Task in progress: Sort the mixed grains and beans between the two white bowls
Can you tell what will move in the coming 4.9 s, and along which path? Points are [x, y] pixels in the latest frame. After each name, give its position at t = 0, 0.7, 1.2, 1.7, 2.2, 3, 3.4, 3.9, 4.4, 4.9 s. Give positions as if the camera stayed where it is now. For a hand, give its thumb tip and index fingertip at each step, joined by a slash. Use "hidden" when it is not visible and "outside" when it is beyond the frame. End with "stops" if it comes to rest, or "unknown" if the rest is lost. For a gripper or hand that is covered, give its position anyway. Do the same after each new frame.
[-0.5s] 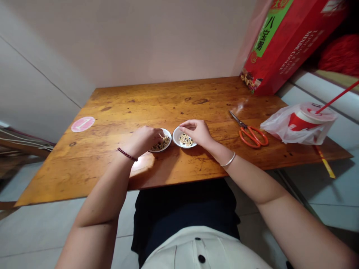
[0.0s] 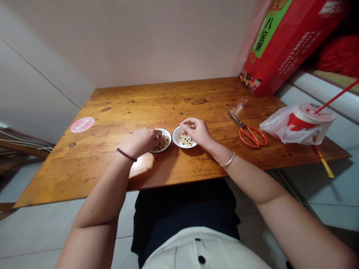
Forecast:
left hand: [163, 138]/[156, 142] [163, 139]/[156, 142] [168, 133]/[169, 133] [179, 132]/[172, 128] [179, 132]/[172, 127] [175, 131]/[173, 130] [174, 130]/[173, 131] [165, 132]/[163, 130] [164, 140]/[162, 140] [166, 135]/[166, 135]
right hand: [178, 124]/[180, 126] [177, 127]/[178, 130] [178, 128]/[177, 127] [178, 131]/[180, 132] [178, 132]/[180, 133] [176, 132]/[175, 132] [175, 133]/[174, 131] [178, 129]/[177, 130] [178, 129]/[177, 129] [176, 132]/[175, 133]

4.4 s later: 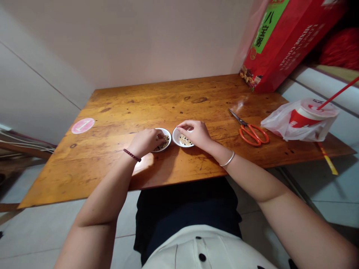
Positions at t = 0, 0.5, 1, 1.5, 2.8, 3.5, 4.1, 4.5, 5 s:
left hand: [164, 140]/[162, 140] [166, 135]/[166, 135] [171, 136]/[171, 135] [173, 135]/[171, 135] [169, 133]/[169, 133] [162, 132]/[161, 133] [163, 131]/[162, 132] [164, 132]/[164, 132] [172, 132]/[170, 131]
right hand: [177, 129]/[177, 129] [176, 132]/[175, 132] [175, 136]/[174, 137] [176, 135]/[175, 136] [180, 123]/[178, 120] [181, 123]/[183, 123] [177, 126]/[178, 125] [179, 129]/[179, 129] [174, 133]/[175, 133]

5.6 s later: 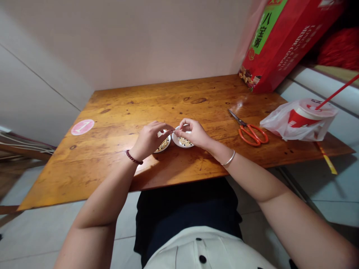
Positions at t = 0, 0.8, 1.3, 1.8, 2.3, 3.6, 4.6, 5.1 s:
left hand: [173, 132]/[174, 132] [170, 134]/[171, 134] [162, 134]/[163, 136] [167, 132]/[164, 133] [171, 129]/[167, 125] [172, 130]/[172, 130] [172, 131]/[172, 130] [172, 130]/[169, 126]
right hand: [173, 134]/[180, 130] [173, 133]/[177, 131] [177, 134]/[174, 135] [177, 133]/[176, 133] [176, 130]/[177, 132] stops

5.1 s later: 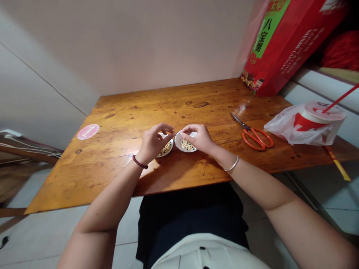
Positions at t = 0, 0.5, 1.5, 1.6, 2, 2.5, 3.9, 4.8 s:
left hand: [175, 134]/[172, 130] [175, 135]/[172, 131] [176, 135]/[173, 133] [176, 135]/[174, 134] [176, 135]/[175, 134] [175, 134]/[174, 134] [164, 145]/[166, 143] [162, 142]/[165, 142]

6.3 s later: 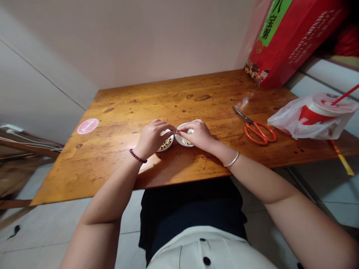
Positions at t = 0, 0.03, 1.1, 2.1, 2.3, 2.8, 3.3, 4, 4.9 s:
left hand: [175, 132]/[175, 132] [175, 132]/[175, 131] [173, 129]/[177, 126] [176, 130]/[178, 128] [176, 130]/[178, 128] [176, 131]/[179, 128] [176, 132]/[179, 131] [177, 133]/[178, 123] [174, 129]/[174, 123]
right hand: [178, 132]/[176, 132] [178, 133]/[176, 132] [181, 130]/[178, 129] [177, 130]/[177, 130] [177, 132]/[178, 130] [177, 133]/[184, 126] [177, 133]/[185, 126] [177, 134]/[181, 127] [177, 129]/[178, 126]

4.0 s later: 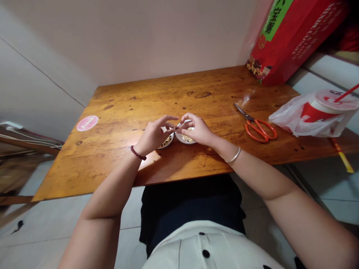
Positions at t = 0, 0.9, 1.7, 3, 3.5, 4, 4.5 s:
left hand: [177, 130]/[178, 119] [174, 126]/[174, 120] [174, 128]/[175, 122] [177, 127]/[176, 124] [178, 129]/[177, 123] [178, 129]/[177, 128] [177, 127]/[176, 128]
right hand: [177, 131]/[181, 124] [177, 126]/[178, 123] [181, 124]/[183, 124] [177, 130]/[181, 120] stops

